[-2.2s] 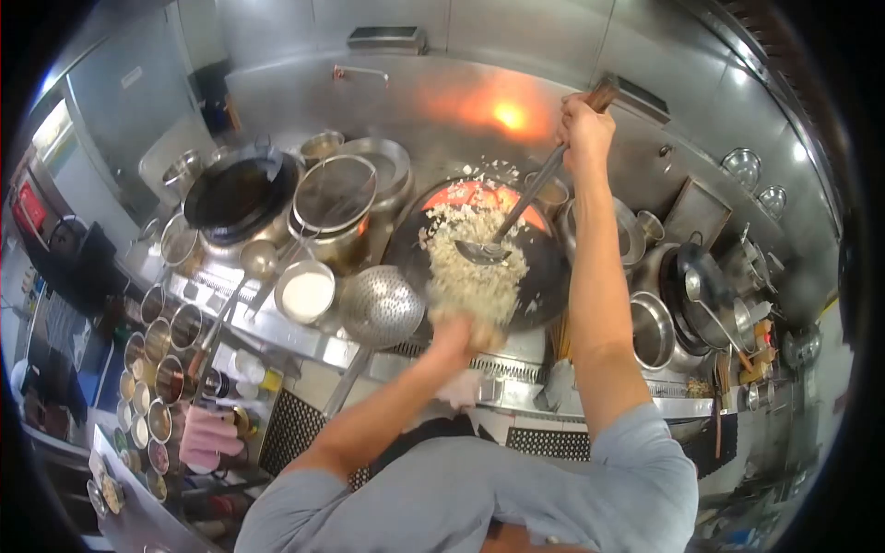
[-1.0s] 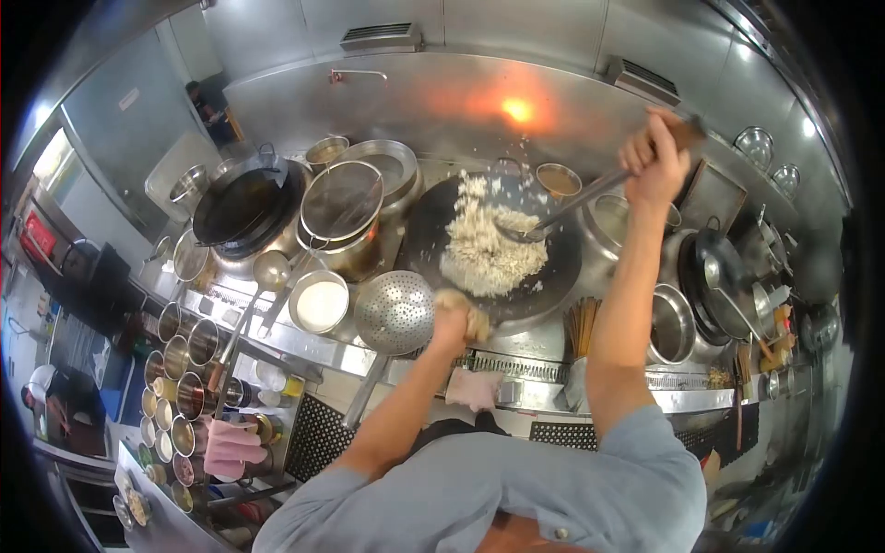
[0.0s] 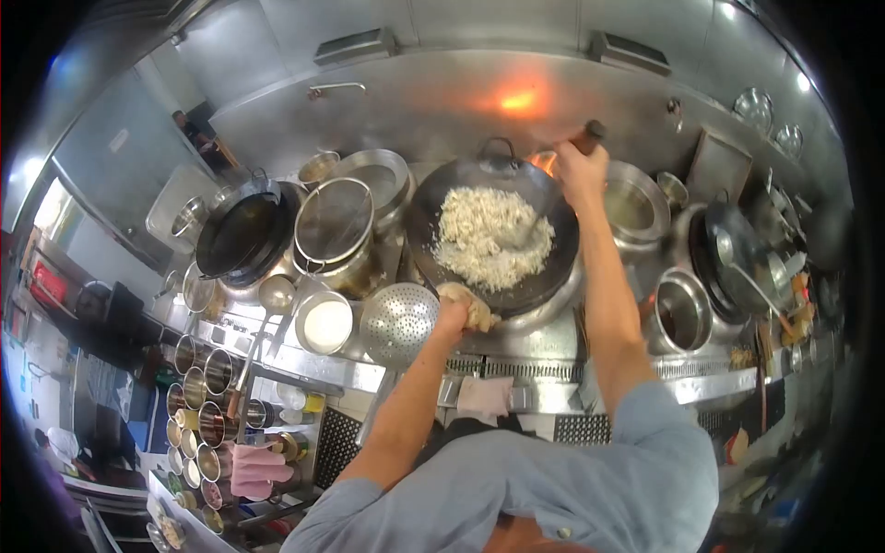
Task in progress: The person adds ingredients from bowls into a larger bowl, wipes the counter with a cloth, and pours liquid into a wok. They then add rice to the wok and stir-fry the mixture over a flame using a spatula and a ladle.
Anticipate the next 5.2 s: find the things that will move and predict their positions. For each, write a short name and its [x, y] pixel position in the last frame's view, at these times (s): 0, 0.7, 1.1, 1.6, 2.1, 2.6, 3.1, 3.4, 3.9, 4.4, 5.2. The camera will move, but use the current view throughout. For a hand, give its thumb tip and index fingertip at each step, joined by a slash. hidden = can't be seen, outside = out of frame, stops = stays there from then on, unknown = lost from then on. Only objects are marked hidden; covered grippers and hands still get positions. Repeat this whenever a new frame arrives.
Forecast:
large black wok: [494, 232] [486, 235] [485, 238] [489, 279] [479, 263] [485, 278] [489, 241] [485, 238] stops
long metal spatula with wooden grip: [550, 196] [516, 181] [507, 201] [541, 229] [515, 226] [527, 278] [528, 298] [577, 323] [530, 316] [575, 277] [535, 265]
beige cloth: [470, 304] [470, 303] [470, 305] [481, 350] [476, 325] [470, 371] [460, 300] stops
left hand: [469, 297]/[468, 295] [470, 301]/[467, 297] [471, 296]/[473, 296] [480, 323]/[486, 325] [482, 328]/[481, 336] [472, 344]/[470, 341] [461, 291]/[456, 286] [454, 288]/[446, 282] [458, 289]/[450, 285] stops
right hand: [552, 154]/[553, 157] [524, 126]/[524, 127] [502, 142]/[502, 144] [570, 151]/[574, 156] [533, 137]/[535, 137] [556, 296]/[555, 278] [540, 352]/[547, 314] [607, 393]/[606, 351] [577, 371]/[563, 336] [631, 307]/[606, 277] [594, 296]/[569, 268]

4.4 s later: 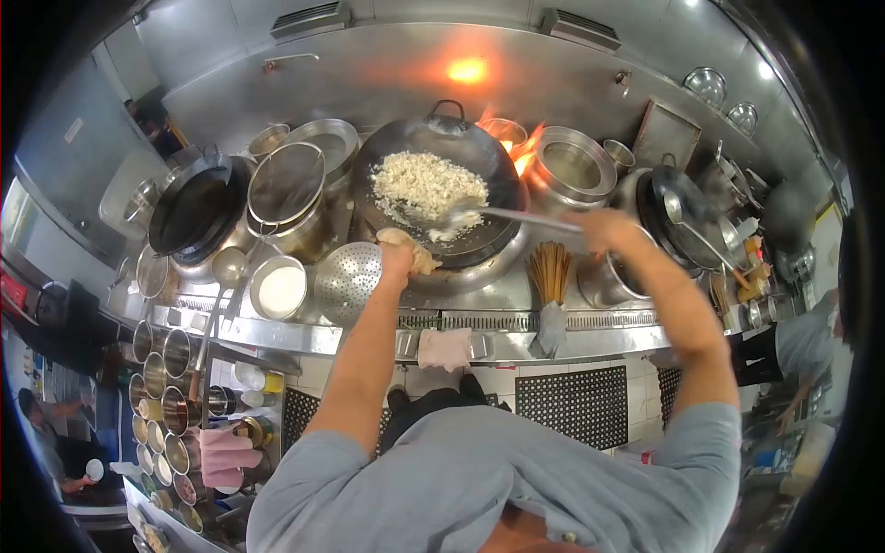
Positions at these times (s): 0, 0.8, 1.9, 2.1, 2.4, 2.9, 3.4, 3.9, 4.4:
large black wok: [437, 191] [433, 190] [442, 186] [439, 219] [444, 218] [445, 206] [439, 194] [450, 188] [462, 225]
long metal spatula with wooden grip: [526, 217] [486, 209] [490, 269] [494, 299] [482, 233] [483, 251] [452, 237] [455, 243] [510, 267]
beige cloth: [411, 249] [412, 250] [418, 254] [424, 288] [429, 314] [430, 287] [419, 253] [419, 254] [433, 324]
left hand: [413, 240]/[404, 238] [413, 240]/[406, 238] [418, 245]/[421, 245] [427, 265]/[431, 269] [428, 294]/[429, 297] [431, 269]/[433, 274] [418, 244]/[405, 241] [427, 246]/[440, 250] [443, 292]/[449, 290]
right hand: [583, 242]/[555, 217] [546, 235]/[519, 210] [508, 322]/[512, 287] [544, 356]/[530, 306] [531, 300]/[518, 259] [532, 324]/[524, 283] [507, 296]/[485, 254] [497, 302]/[482, 272] [512, 321]/[498, 279]

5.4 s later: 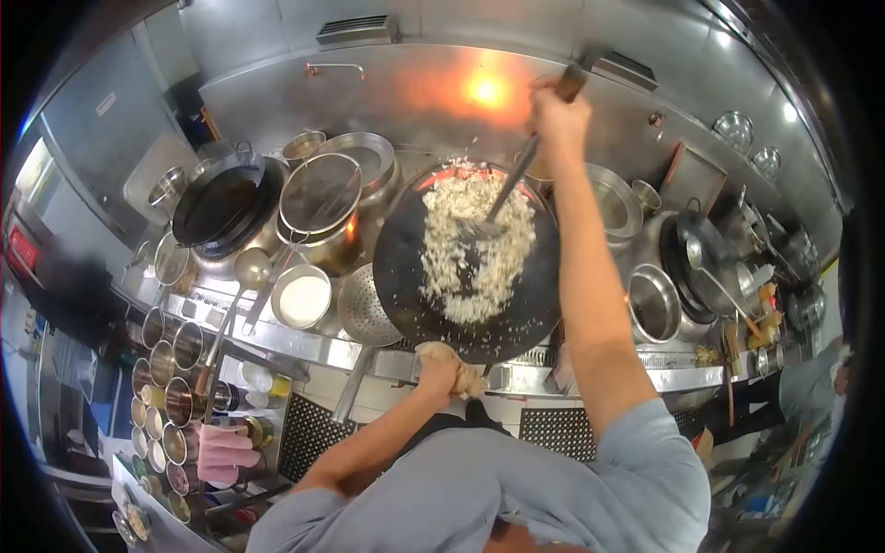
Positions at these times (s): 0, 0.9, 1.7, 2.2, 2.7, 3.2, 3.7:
large black wok: [470, 265] [470, 219] [476, 218] [474, 221] [472, 223] [475, 259] [472, 240]
long metal spatula with wooden grip: [523, 162] [503, 169] [576, 201] [500, 166] [494, 165] [536, 199] [518, 191]
beige cloth: [454, 369] [452, 284] [452, 283] [456, 284] [457, 285] [477, 332] [469, 299]
left hand: [459, 346]/[461, 346] [454, 273]/[435, 272] [455, 275]/[457, 276] [460, 277]/[459, 274] [464, 277]/[461, 277] [476, 310]/[482, 316] [478, 299]/[474, 311]
right hand: [536, 98]/[535, 95] [495, 117]/[495, 118] [617, 146]/[618, 145] [501, 116]/[501, 117] [485, 109]/[485, 114] [567, 143]/[569, 145] [539, 106]/[539, 105]

